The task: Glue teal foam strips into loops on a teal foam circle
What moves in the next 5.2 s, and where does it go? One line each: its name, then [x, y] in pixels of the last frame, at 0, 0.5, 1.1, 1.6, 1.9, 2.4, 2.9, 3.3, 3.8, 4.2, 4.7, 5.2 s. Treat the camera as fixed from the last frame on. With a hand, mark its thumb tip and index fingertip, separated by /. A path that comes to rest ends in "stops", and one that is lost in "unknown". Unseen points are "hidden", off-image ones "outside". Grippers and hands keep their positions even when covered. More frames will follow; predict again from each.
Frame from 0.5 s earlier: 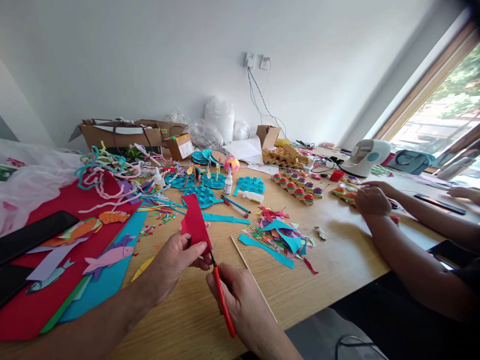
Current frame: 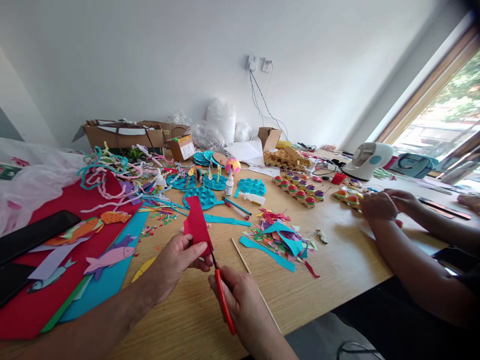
red foam piece: [198, 226] [199, 232] [201, 234] [203, 240] [203, 240] [205, 243] [206, 244] [205, 249] [206, 253] [207, 256] [208, 258] [210, 263]
left hand: [212, 244]/[210, 253] [213, 245]/[210, 257] [214, 246]/[211, 258] [214, 246]/[212, 252] [215, 245]/[210, 252] [216, 250]/[212, 257] [215, 249]/[213, 255] [215, 246]/[212, 251] [215, 250]/[213, 256] [218, 252]/[214, 259] [218, 254]/[216, 259] [215, 248]/[212, 258]
right hand: [211, 273]/[221, 297] [211, 273]/[221, 297] [211, 274]/[220, 296] [212, 274]/[211, 295] [212, 273]/[214, 295] [212, 271]/[210, 294] [213, 271]/[208, 293] [211, 272]/[213, 296] [212, 274]/[209, 296] [213, 271]/[208, 295] [215, 272]/[207, 296] [212, 272]/[200, 290]

